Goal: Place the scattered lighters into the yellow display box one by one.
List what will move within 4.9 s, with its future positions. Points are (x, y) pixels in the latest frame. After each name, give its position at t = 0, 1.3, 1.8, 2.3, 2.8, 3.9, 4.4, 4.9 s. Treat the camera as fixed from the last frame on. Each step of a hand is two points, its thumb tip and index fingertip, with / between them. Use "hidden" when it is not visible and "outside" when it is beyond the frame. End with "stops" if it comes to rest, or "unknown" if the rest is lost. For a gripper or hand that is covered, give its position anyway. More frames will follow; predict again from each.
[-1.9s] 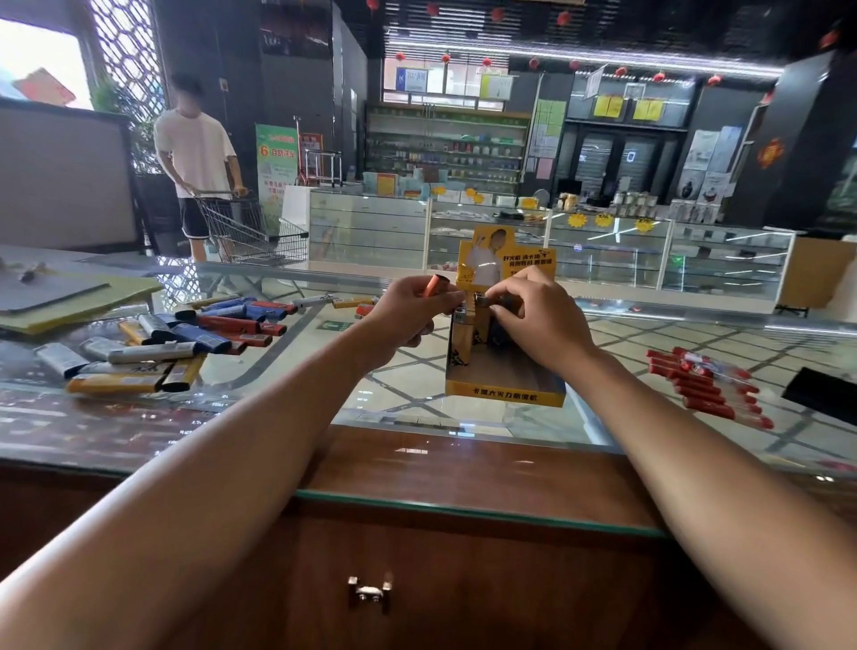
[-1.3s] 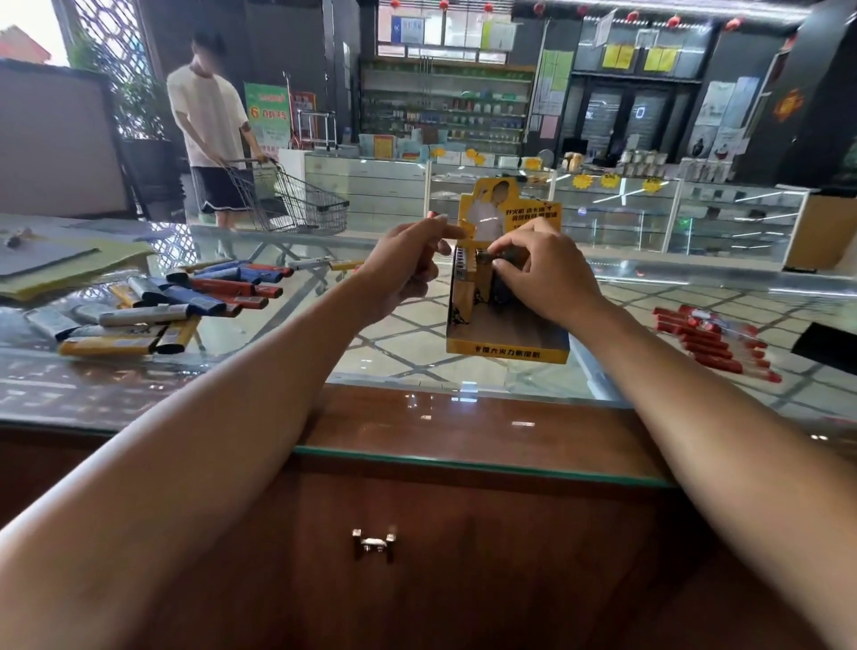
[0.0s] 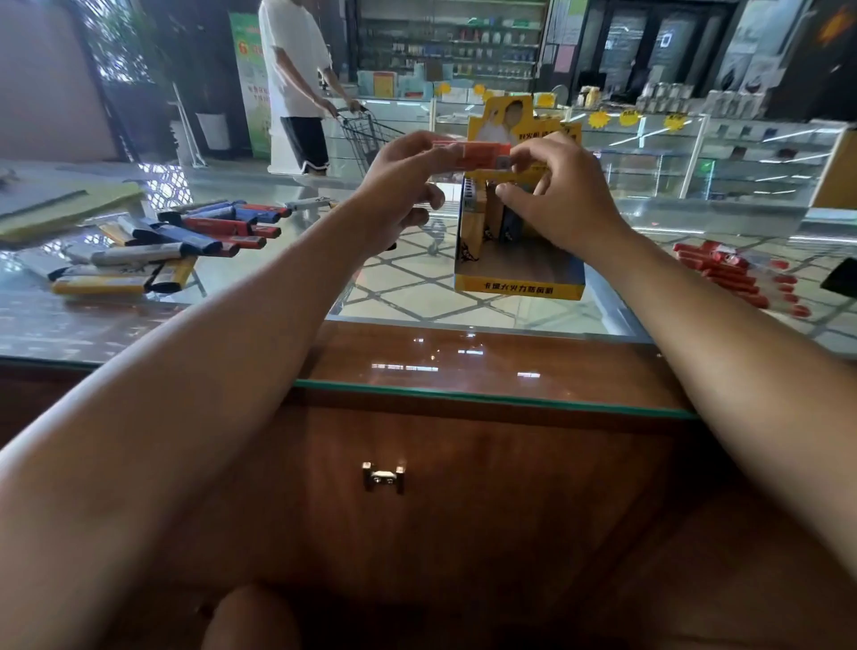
red lighter: (474, 155) (524, 152) (541, 178) (534, 211) stops
left hand: (457, 151)/(455, 155) (477, 183)/(487, 174) (480, 182)/(490, 185) stops
right hand: (499, 187)/(507, 163) (552, 136)/(550, 119) (554, 159)/(549, 144) (543, 179)/(539, 168) (545, 181)/(542, 171) stops

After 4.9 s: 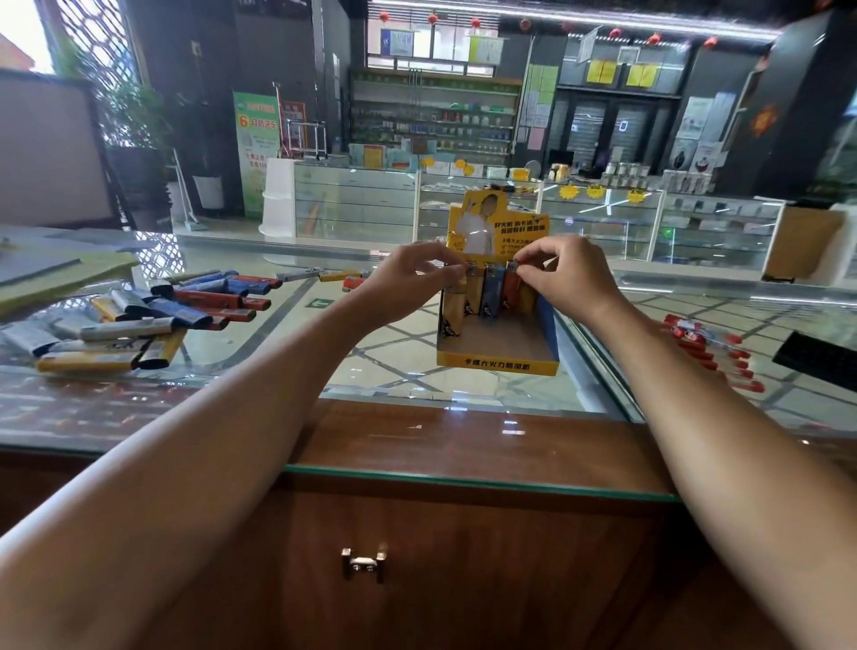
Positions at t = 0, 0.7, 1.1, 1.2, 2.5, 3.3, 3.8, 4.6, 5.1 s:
pile of assorted lighters: (145, 319) (145, 319) (145, 319) (145, 319) (171, 310) (276, 318) (294, 329) (274, 303) (274, 303)
left hand: (458, 266)/(465, 269) (460, 266)/(465, 268) (455, 259)/(462, 264) (445, 253)/(455, 259) (183, 308)/(173, 281) (325, 316)/(329, 305) (302, 283)/(308, 291) (271, 385)/(324, 329) (270, 367)/(315, 350)
right hand: (521, 266)/(517, 258) (518, 266)/(515, 260) (489, 286)/(496, 286) (485, 294)/(494, 291) (470, 337)/(471, 328) (463, 343)/(467, 334) stops

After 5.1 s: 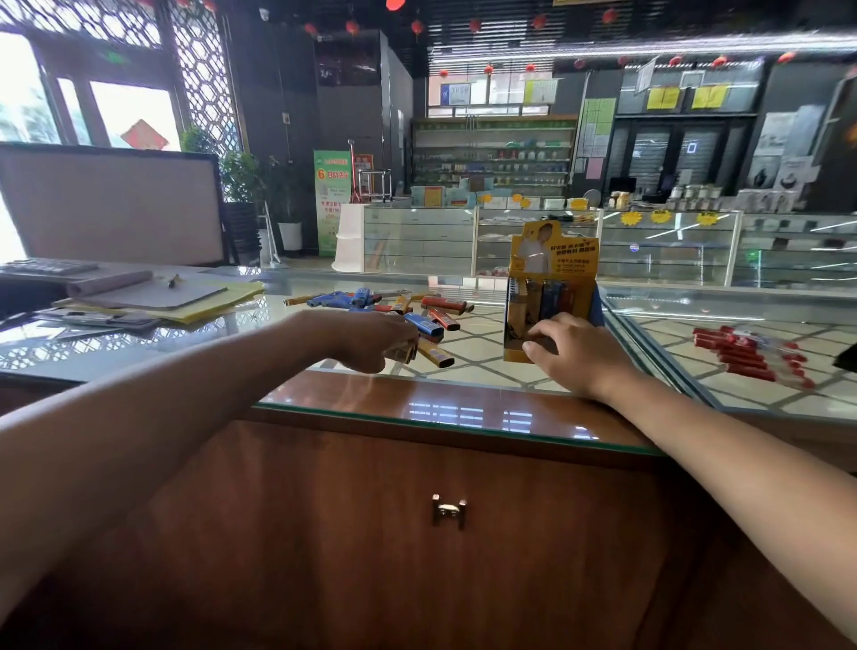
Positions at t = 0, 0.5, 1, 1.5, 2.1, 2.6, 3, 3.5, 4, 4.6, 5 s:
white lighter with black print: hidden hidden (488, 269) (514, 258) (528, 264) (530, 263) (528, 248) (562, 239) (582, 269) (583, 292) (580, 302)
yellow lighter: hidden hidden (480, 266) (505, 248) (516, 262) (516, 263) (511, 259) (494, 253) (474, 262) (479, 265) (481, 267)
white lighter with black print: hidden hidden (470, 258) (495, 245) (504, 262) (503, 266) (495, 264) (480, 261) (460, 261) (463, 258) (467, 258)
left hand: (375, 358)/(406, 348) (426, 340)/(417, 322) (499, 252)/(496, 254) (522, 232)/(529, 225) (536, 237)/(550, 252) (530, 250)/(549, 255) (518, 243)/(532, 248) (497, 239)/(511, 233) (482, 247)/(486, 240) (482, 251)/(492, 244) (487, 253)/(496, 245)
right hand: (526, 342)/(528, 336) (526, 340)/(529, 335) (531, 332)/(533, 320) (496, 289)/(525, 217) (495, 295)/(519, 213) (506, 296)/(525, 221) (527, 269)/(538, 240) (559, 256)/(566, 253) (573, 253)/(578, 261) (584, 273)/(591, 261) (583, 284)/(583, 271)

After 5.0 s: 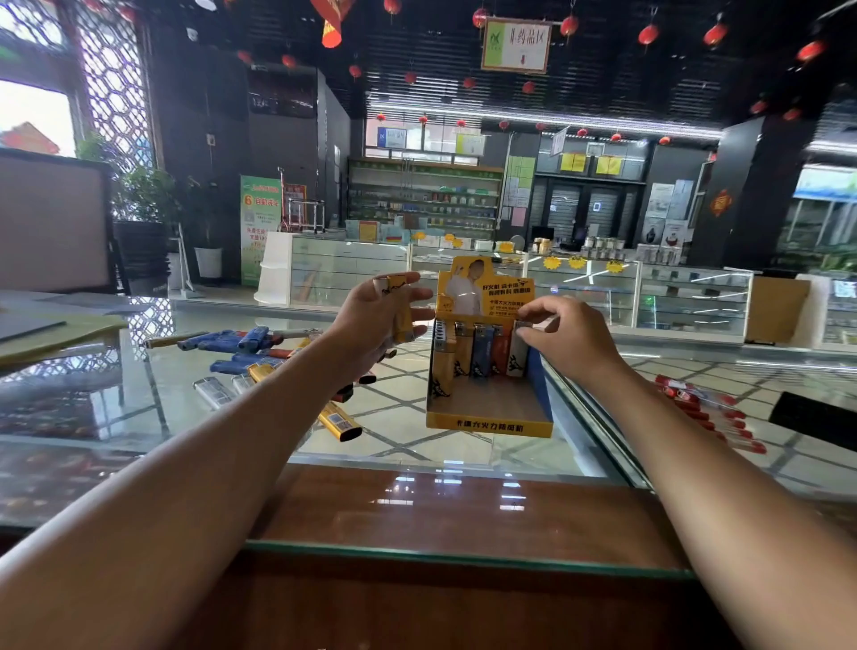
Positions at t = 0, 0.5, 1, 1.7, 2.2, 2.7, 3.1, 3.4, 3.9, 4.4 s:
yellow lighter: (402, 307) (403, 306) (427, 295) (470, 299) (475, 317) (467, 340) (462, 353) stops
white lighter with black print: (384, 295) (386, 294) (387, 288) (414, 302) (413, 309) (415, 311) (416, 311) (415, 312) (413, 307) (404, 306)
left hand: (408, 290)/(419, 281) (411, 286)/(424, 281) (416, 271)/(437, 266) (454, 316)/(450, 315) (444, 319)/(443, 320) (444, 322)/(444, 323) (445, 322)/(446, 323) (446, 324)/(447, 325) (443, 307)/(442, 323) (382, 247)/(428, 283)
right hand: (519, 329)/(518, 315) (518, 327)/(518, 317) (488, 296)/(483, 297) (486, 294)/(487, 274) (489, 301)/(490, 287) (481, 321)/(484, 308) (475, 339)/(472, 324) (476, 339)/(473, 326) (477, 337)/(474, 322) (478, 311)/(475, 305)

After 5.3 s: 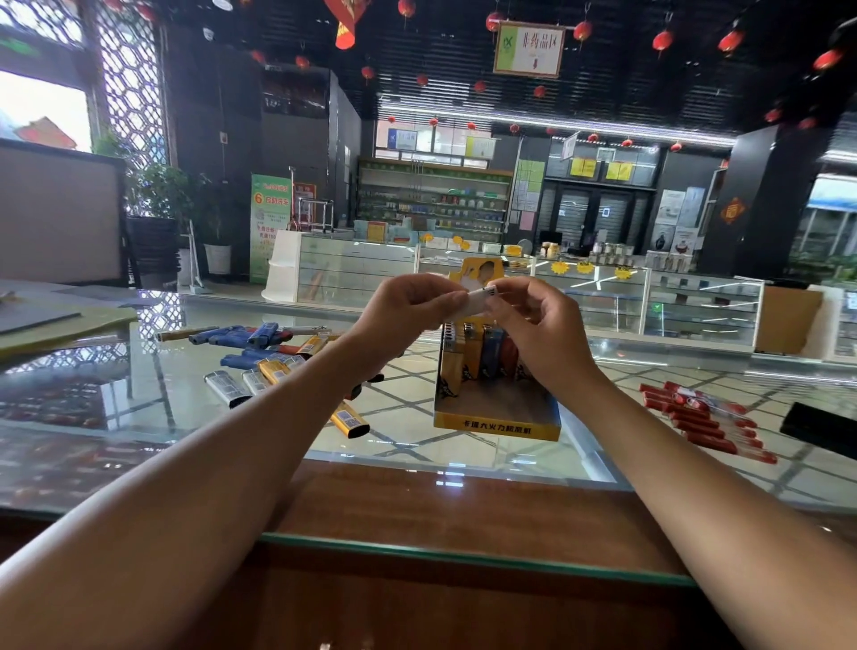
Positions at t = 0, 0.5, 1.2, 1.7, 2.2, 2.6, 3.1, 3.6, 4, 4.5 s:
white lighter with black print: (469, 303) (510, 298) (527, 353) (527, 356) (526, 358) (527, 359) hidden hidden hidden hidden
left hand: (459, 298)/(465, 299) (469, 336)/(483, 329) (467, 336)/(477, 333) (472, 333)/(477, 333) (467, 335)/(476, 333) (466, 336)/(477, 332) (463, 340)/(475, 333) (396, 335)/(417, 323) (286, 377)/(344, 367) (266, 395)/(321, 358)
right hand: (491, 297)/(490, 287) (537, 278)/(532, 269) (528, 321)/(522, 317) (529, 326)/(523, 321) (531, 327)/(522, 323) (524, 324)/(517, 323) (467, 392)/(473, 375) (463, 406)/(465, 379) stops

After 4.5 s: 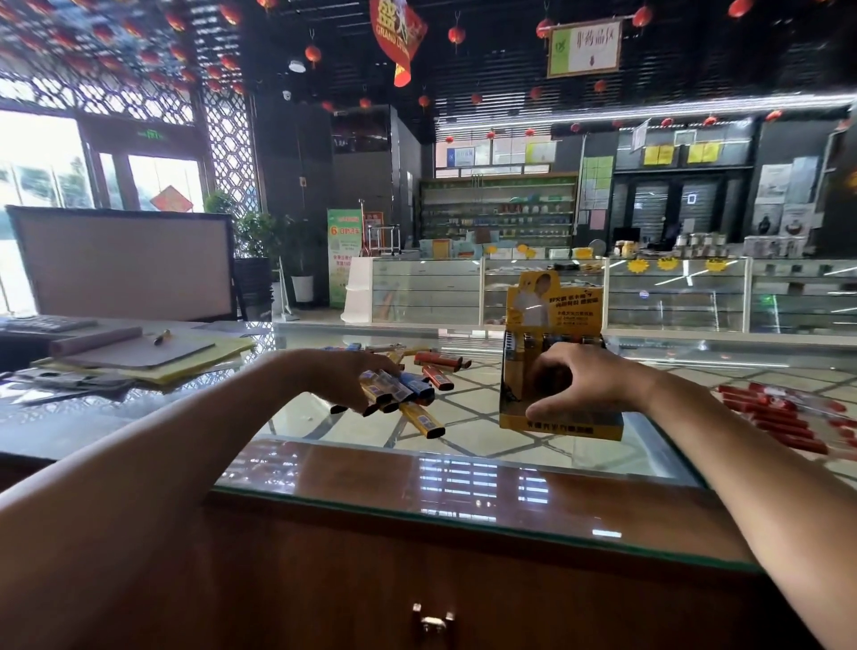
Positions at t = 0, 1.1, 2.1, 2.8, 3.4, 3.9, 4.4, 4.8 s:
white lighter with black print: (379, 390) (385, 396) (480, 317) (526, 333) (528, 332) (530, 332) (547, 303) (578, 295)
yellow lighter: hidden (399, 391) (468, 287) (513, 297) (514, 306) (513, 307) (494, 311) (457, 312)
left hand: (358, 403)/(399, 371) (377, 411)/(397, 383) (490, 293)/(489, 306) (554, 303)/(560, 324) (556, 320)/(559, 328) (560, 319)/(567, 333) (538, 281)/(531, 315) (492, 296)/(477, 311)
right hand: (525, 412)/(527, 382) (525, 409)/(524, 380) (522, 354)/(535, 342) (509, 366)/(520, 268) (515, 372)/(513, 284) (514, 374)/(514, 284) (525, 344)/(543, 264) (561, 303)/(553, 300)

